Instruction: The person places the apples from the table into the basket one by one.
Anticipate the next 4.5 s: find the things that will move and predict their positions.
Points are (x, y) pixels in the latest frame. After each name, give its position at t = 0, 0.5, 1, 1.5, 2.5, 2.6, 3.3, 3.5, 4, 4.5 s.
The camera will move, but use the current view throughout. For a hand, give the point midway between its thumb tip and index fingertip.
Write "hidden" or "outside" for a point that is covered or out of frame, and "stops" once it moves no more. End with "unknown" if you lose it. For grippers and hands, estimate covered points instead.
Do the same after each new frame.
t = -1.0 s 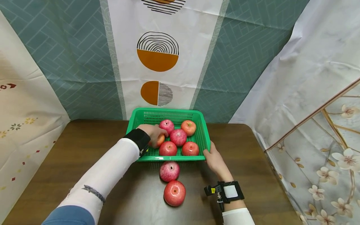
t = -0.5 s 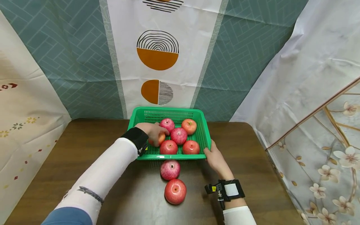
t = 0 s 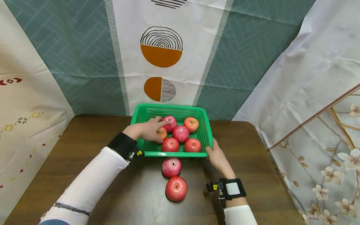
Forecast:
left hand: (164, 132) (165, 136) (167, 153) (181, 184) (185, 199) (185, 199) (184, 201) stops

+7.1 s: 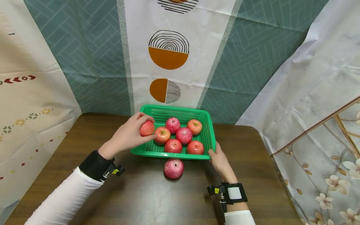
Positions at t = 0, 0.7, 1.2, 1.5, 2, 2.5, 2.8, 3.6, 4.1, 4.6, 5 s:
red apple: (146, 128) (154, 118) (157, 117) (158, 119) (157, 119) (157, 123) stops
left hand: (153, 130) (159, 122) (160, 121) (160, 123) (158, 122) (159, 124) (159, 124) (159, 124) (161, 122) (159, 116) (166, 122)

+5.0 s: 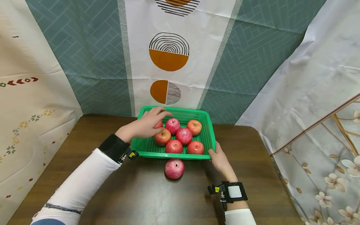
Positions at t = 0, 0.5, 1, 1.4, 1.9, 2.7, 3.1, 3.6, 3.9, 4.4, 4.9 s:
mottled pink apple: (174, 169) (174, 169) (174, 169) (176, 170) (176, 174) (174, 176) (173, 177) (173, 177) (172, 178) (170, 178) (161, 158)
left hand: (166, 123) (178, 151) (179, 175) (180, 180) (179, 181) (179, 182) (178, 183) (178, 183) (177, 184) (177, 185) (168, 164)

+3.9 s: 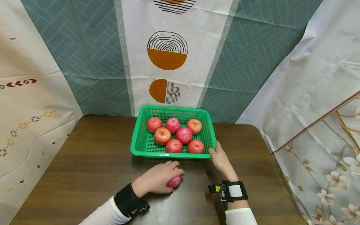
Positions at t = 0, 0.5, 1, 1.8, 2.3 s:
mottled pink apple: (173, 178) (170, 177) (161, 157) (153, 141) (152, 142)
left hand: (177, 184) (177, 185) (167, 163) (158, 142) (157, 143)

